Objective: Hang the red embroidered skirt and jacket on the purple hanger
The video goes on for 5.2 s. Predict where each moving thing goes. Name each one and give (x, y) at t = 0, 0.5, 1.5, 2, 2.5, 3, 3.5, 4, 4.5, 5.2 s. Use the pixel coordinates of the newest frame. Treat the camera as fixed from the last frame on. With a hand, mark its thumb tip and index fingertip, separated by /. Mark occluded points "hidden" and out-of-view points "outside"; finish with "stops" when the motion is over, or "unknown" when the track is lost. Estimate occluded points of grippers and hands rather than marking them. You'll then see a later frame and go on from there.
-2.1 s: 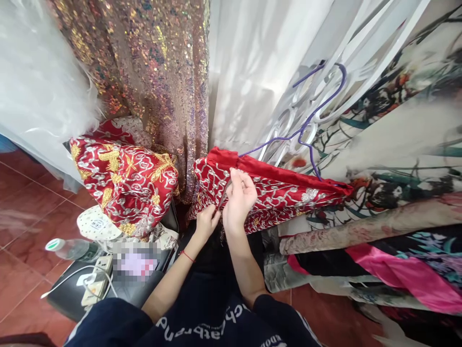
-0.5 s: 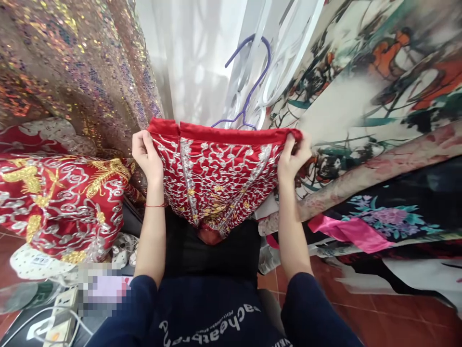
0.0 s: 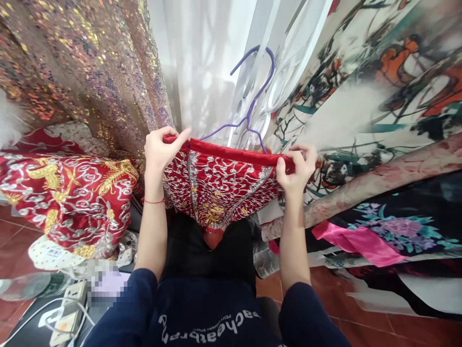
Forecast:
left hand: (187, 133)/(179, 144) (201, 136)/(196, 141) (186, 204)/(187, 203) (187, 197)/(191, 211) (184, 200)/(188, 210) (188, 196)/(189, 195) (186, 185)/(189, 186) (187, 189)/(185, 190) (179, 193)/(176, 201) (181, 201)/(179, 207)
right hand: (281, 159)/(281, 158) (284, 159)/(285, 153) (189, 182)/(180, 184) (199, 190)/(193, 191) (198, 193)/(197, 194) (189, 200)/(192, 198) (185, 208)/(181, 209) (178, 221)/(181, 224) (184, 181)/(181, 189) (170, 194)/(176, 205)

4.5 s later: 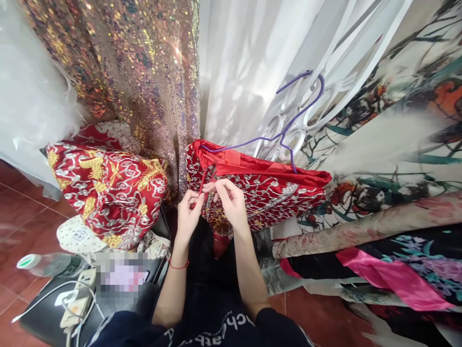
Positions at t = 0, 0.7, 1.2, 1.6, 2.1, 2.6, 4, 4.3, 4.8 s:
red skirt with silver embroidery: (256, 193) (255, 197) (254, 193) (256, 195) (251, 195) (259, 195) (271, 197) (273, 196) (274, 195)
left hand: (204, 195)/(199, 203) (207, 204)/(204, 209) (205, 199)/(204, 203) (197, 193)/(195, 192) (188, 155)/(190, 157) (212, 163)/(213, 162) (224, 189)/(216, 184) (220, 182)/(214, 175) (216, 178)/(214, 175)
right hand: (215, 185)/(210, 193) (198, 196)/(200, 207) (211, 200)/(210, 186) (225, 194)/(216, 196) (252, 188)/(246, 187) (216, 168)/(213, 169) (221, 182)/(211, 178) (217, 177)/(210, 173) (221, 173)/(214, 170)

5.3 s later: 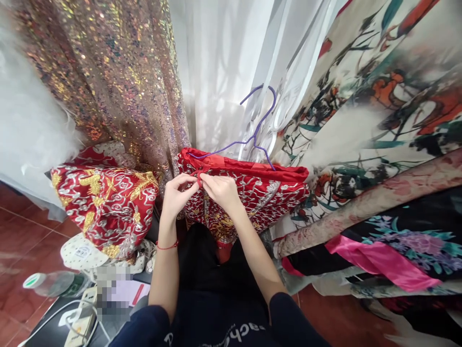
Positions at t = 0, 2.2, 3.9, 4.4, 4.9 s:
red skirt with silver embroidery: (247, 193) (238, 200) stops
red jacket with gold embroidery: (107, 202) (62, 230) (137, 205) (148, 198) (162, 187)
right hand: (202, 180)/(197, 177) (101, 220)/(89, 217) (160, 157)/(162, 158) (168, 135)/(168, 134) (185, 101)/(197, 98)

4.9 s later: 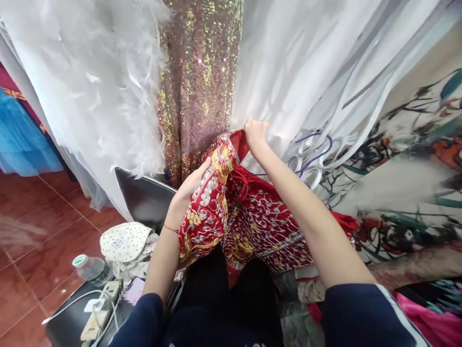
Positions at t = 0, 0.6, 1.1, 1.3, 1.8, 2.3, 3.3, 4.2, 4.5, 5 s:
red skirt with silver embroidery: (267, 227) (267, 227) (267, 227) (267, 227) (288, 231) hidden (277, 230) (271, 225) (276, 226) (278, 226)
red jacket with gold embroidery: (208, 198) (234, 234) (234, 228) (244, 224) (255, 227) (262, 226) (199, 217) (204, 217) (205, 203) (204, 201)
purple hanger: (302, 169) (302, 169) (302, 169) (303, 169) (294, 172) hidden (301, 172) (306, 172) (310, 174) (310, 174)
left hand: (212, 158)/(214, 172) (244, 173)/(237, 161) (263, 168)/(257, 175) (278, 165)/(265, 172) (295, 167)/(282, 179) (309, 176)/(296, 180) (229, 183)/(209, 180) (216, 177)/(218, 175) (214, 183)/(213, 182) (208, 175)/(201, 176)
right hand: (240, 128)/(248, 126) (257, 177)/(252, 176) (304, 175)/(292, 171) (323, 186)/(311, 186) (294, 198)/(284, 186) unknown

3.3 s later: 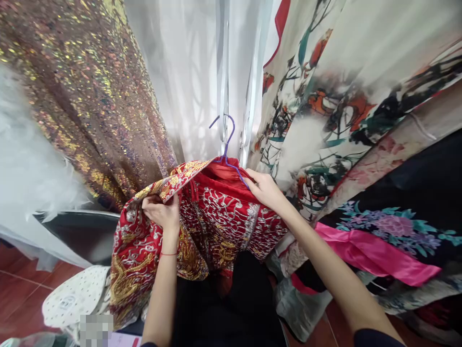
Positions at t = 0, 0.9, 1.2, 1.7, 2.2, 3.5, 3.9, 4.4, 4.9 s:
red skirt with silver embroidery: (231, 220) (227, 217) (230, 216) (232, 215) (230, 215) (229, 219) (229, 219) (240, 229) (242, 223)
red jacket with gold embroidery: (148, 236) (154, 234) (146, 219) (153, 217) (144, 194) (170, 223) (185, 223) (190, 201) (201, 197)
left hand: (174, 190)/(153, 193) (159, 188)/(161, 185) (152, 195)/(150, 194) (148, 189)/(144, 192) (109, 162)/(116, 158) (176, 181)/(169, 190) (199, 176)/(190, 185) (260, 188)/(251, 180) (259, 195)/(246, 180)
right hand: (243, 177)/(238, 182) (242, 183)/(251, 186) (251, 176)/(254, 181) (258, 175)/(256, 178) (255, 178)/(255, 181) (255, 181)/(254, 188) (292, 171)/(290, 178) (292, 189)/(287, 193) (342, 180)/(335, 183)

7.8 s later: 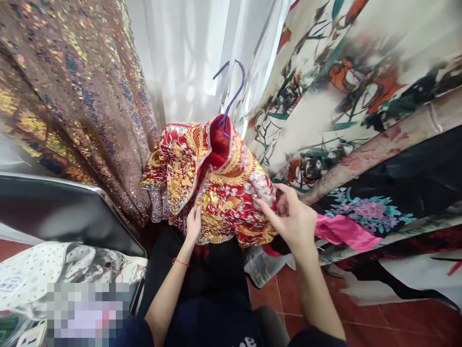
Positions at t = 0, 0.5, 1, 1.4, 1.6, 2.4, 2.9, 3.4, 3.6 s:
red jacket with gold embroidery: (209, 188) (202, 181) (210, 186) (205, 182) (198, 179) (200, 196) (218, 194) (230, 192) (230, 202)
left hand: (202, 205)/(204, 209) (203, 206)/(207, 208) (207, 209)/(208, 215) (200, 215)/(186, 217) (187, 208)/(175, 209) (193, 225)/(188, 230) (165, 137)/(168, 137) (154, 118)/(157, 127) (152, 141)/(157, 153)
right hand: (262, 198)/(274, 186) (276, 194)/(275, 194) (278, 187)/(278, 194) (261, 188)/(269, 179) (209, 170)/(214, 166) (172, 166)/(163, 163) (242, 169)/(234, 161) (265, 142)/(256, 137) (255, 166)/(251, 148)

